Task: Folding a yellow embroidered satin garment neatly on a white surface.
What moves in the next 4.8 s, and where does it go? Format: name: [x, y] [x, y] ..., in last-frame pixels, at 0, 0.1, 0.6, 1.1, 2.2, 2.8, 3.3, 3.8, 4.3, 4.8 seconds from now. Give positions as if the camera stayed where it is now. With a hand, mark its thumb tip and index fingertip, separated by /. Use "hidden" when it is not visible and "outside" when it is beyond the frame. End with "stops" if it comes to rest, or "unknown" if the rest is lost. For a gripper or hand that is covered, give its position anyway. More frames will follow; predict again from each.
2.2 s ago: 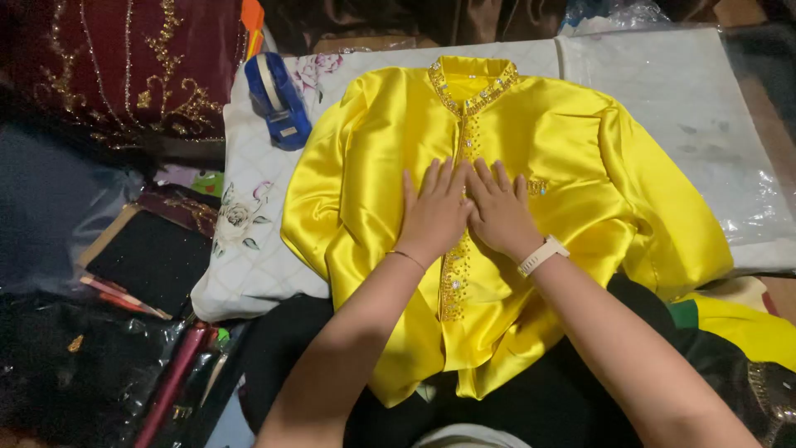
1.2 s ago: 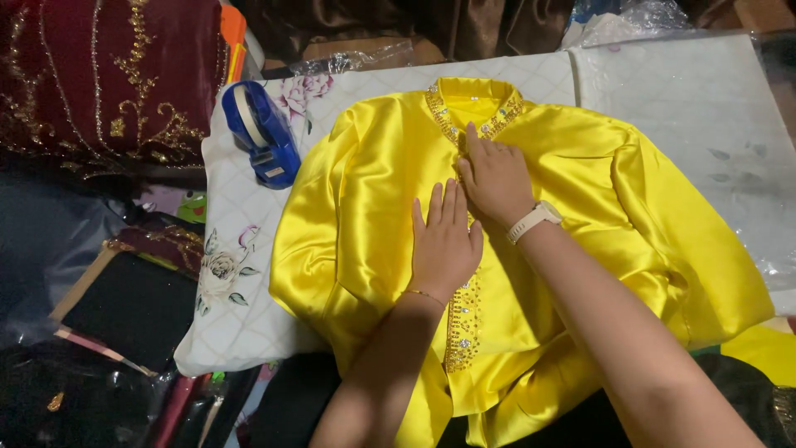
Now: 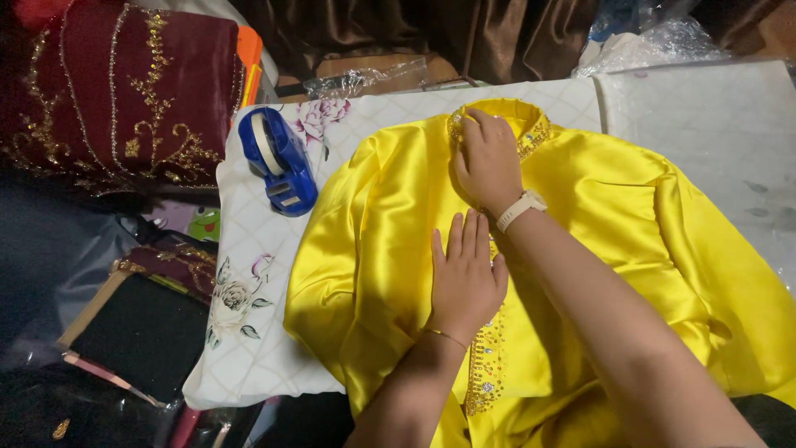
yellow embroidered satin shirt: [510, 280] [510, 282] [519, 282] [516, 286] [502, 284] [481, 281] [481, 280] [459, 273] [468, 288] [478, 301]
left hand: [498, 256]/[483, 219] [498, 255]/[484, 220] [499, 258]/[486, 221] [501, 253]/[488, 217] [513, 263]/[498, 234] [515, 247]/[511, 225] [480, 224]/[501, 224] [461, 238]/[475, 234] [491, 265]/[491, 254] [479, 288]/[488, 283]
right hand: [457, 142]/[461, 122] [444, 159]/[442, 131] [487, 218]/[484, 179] [568, 267]/[560, 243] [693, 274]/[692, 259] [507, 336]/[515, 312] [574, 392]/[593, 271] [552, 345]/[550, 295] [565, 380]/[541, 335] [514, 422]/[502, 356]

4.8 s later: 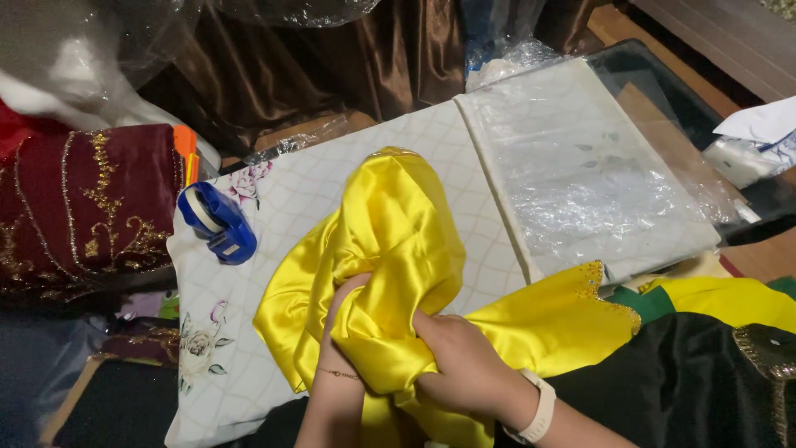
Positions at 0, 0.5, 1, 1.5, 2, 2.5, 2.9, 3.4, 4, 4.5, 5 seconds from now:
yellow embroidered satin shirt: [386, 292] [382, 302] [365, 292] [359, 301] [273, 271] [342, 256] [349, 209] outside [392, 207] [392, 249] [378, 262]
left hand: [390, 283]/[402, 279] [380, 303]/[398, 306] [360, 302]/[373, 294] [343, 332]/[363, 304] [274, 346]/[291, 304] [264, 316]/[296, 257] [242, 267]/[279, 208] outside [324, 288]/[336, 269] [293, 362]/[285, 331] [254, 403]/[287, 352]
right hand: [426, 377]/[405, 327] [434, 360]/[424, 338] [453, 403]/[455, 302] [405, 423]/[392, 323] [438, 368]/[447, 347] [535, 305]/[521, 260] [525, 242]/[486, 150] outside [459, 239]/[428, 196] [450, 373]/[429, 349] [381, 414]/[357, 408]

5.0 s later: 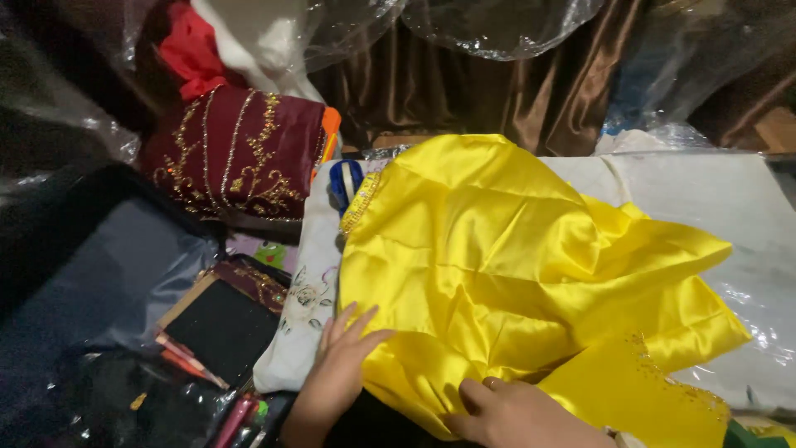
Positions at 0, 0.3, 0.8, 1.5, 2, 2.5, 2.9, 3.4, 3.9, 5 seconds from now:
yellow embroidered satin shirt: [510, 286] [501, 284] [500, 277] [498, 269] [516, 264] [523, 275] [514, 291] [530, 291] [518, 287] [522, 284]
left hand: [351, 365]/[392, 333] [351, 395]/[363, 376] [352, 335]/[342, 339] [329, 318]/[321, 315] [323, 307]/[315, 311] [481, 341]/[478, 299] [521, 396]/[519, 371] [498, 384]/[502, 371] [507, 301]/[498, 294] [500, 282]/[477, 287]
right hand: [473, 429]/[450, 413] [472, 409]/[450, 397] [447, 293]/[440, 223] [541, 234]/[540, 163] [658, 391]/[629, 349] [678, 392]/[672, 375] [792, 445]/[748, 411] [753, 404]/[733, 386] [742, 443]/[706, 393] [771, 350]/[758, 353]

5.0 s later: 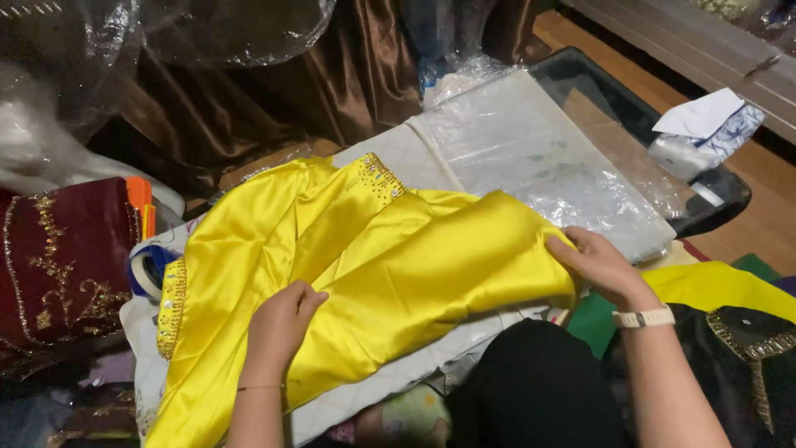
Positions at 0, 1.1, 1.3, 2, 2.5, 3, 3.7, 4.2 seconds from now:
yellow embroidered satin shirt: [348, 286] [359, 287] [356, 289] [359, 285] [368, 269] [375, 274] [362, 280] [348, 270]
left hand: [325, 297]/[311, 311] [451, 365]/[458, 312] [460, 362]/[462, 314] [240, 353]/[192, 345] [229, 418]/[225, 407] [222, 411]/[218, 428] [224, 421]/[219, 390] [221, 434]/[197, 408]
right hand: [553, 239]/[552, 242] [577, 230]/[579, 237] [568, 256]/[572, 261] [393, 316]/[388, 284] [385, 267]/[401, 267] [404, 274]/[403, 265] [288, 287]/[315, 296] [306, 252]/[310, 234]

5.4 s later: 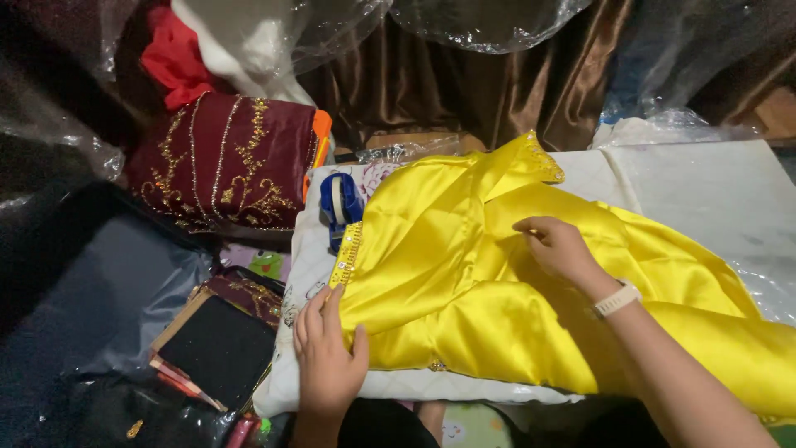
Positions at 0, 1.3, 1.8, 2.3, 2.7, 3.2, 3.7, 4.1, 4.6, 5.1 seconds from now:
yellow embroidered satin shirt: [529, 280] [542, 295] [613, 276] [580, 284] [575, 277] [596, 281] [584, 285] [607, 285] [615, 285] [611, 280]
left hand: [361, 331]/[340, 289] [617, 214]/[614, 189] [577, 191]/[624, 169] [609, 214]/[615, 193] [673, 246]/[673, 213] [630, 321]/[631, 315] [517, 345]/[514, 310] [514, 341]/[523, 307] [419, 338]/[377, 300] [397, 326]/[374, 336]
right hand: [531, 238]/[519, 229] [701, 231]/[700, 230] outside [696, 264]/[713, 242] [698, 268]/[702, 253] [705, 262]/[708, 249] [573, 303]/[583, 291] [558, 347]/[556, 308] [564, 340]/[554, 303] [583, 335]/[576, 296]

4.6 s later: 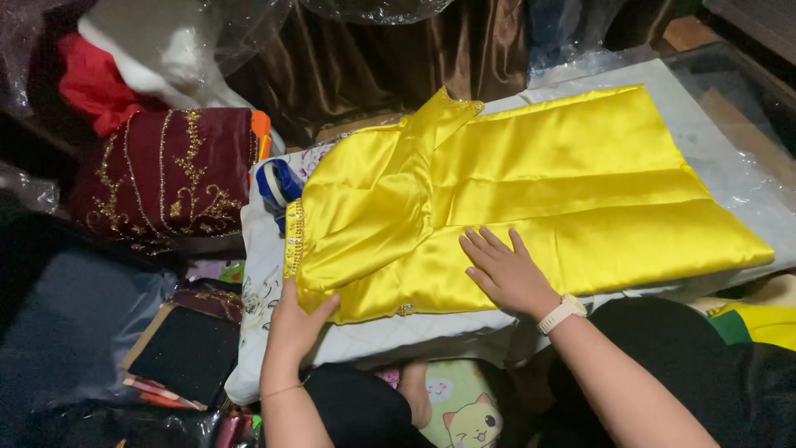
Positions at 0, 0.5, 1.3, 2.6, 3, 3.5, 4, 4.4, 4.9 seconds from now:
yellow embroidered satin shirt: [504, 212] [499, 208] [488, 209] [478, 215] [473, 220] [469, 225] [478, 217] stops
left hand: [342, 300]/[301, 277] [321, 295]/[307, 311] [313, 281]/[294, 297] [486, 273]/[473, 239] [483, 276]/[469, 241] [569, 270]/[558, 236] [494, 275]/[492, 245] [385, 298]/[369, 271] [389, 272]/[376, 242]
right hand: [468, 271]/[458, 241] [486, 263]/[478, 231] [380, 325]/[366, 284] [496, 269]/[486, 240] [612, 241]/[613, 212] [638, 236]/[638, 206] [494, 263]/[487, 237] [496, 262]/[487, 235] [441, 227]/[436, 212]

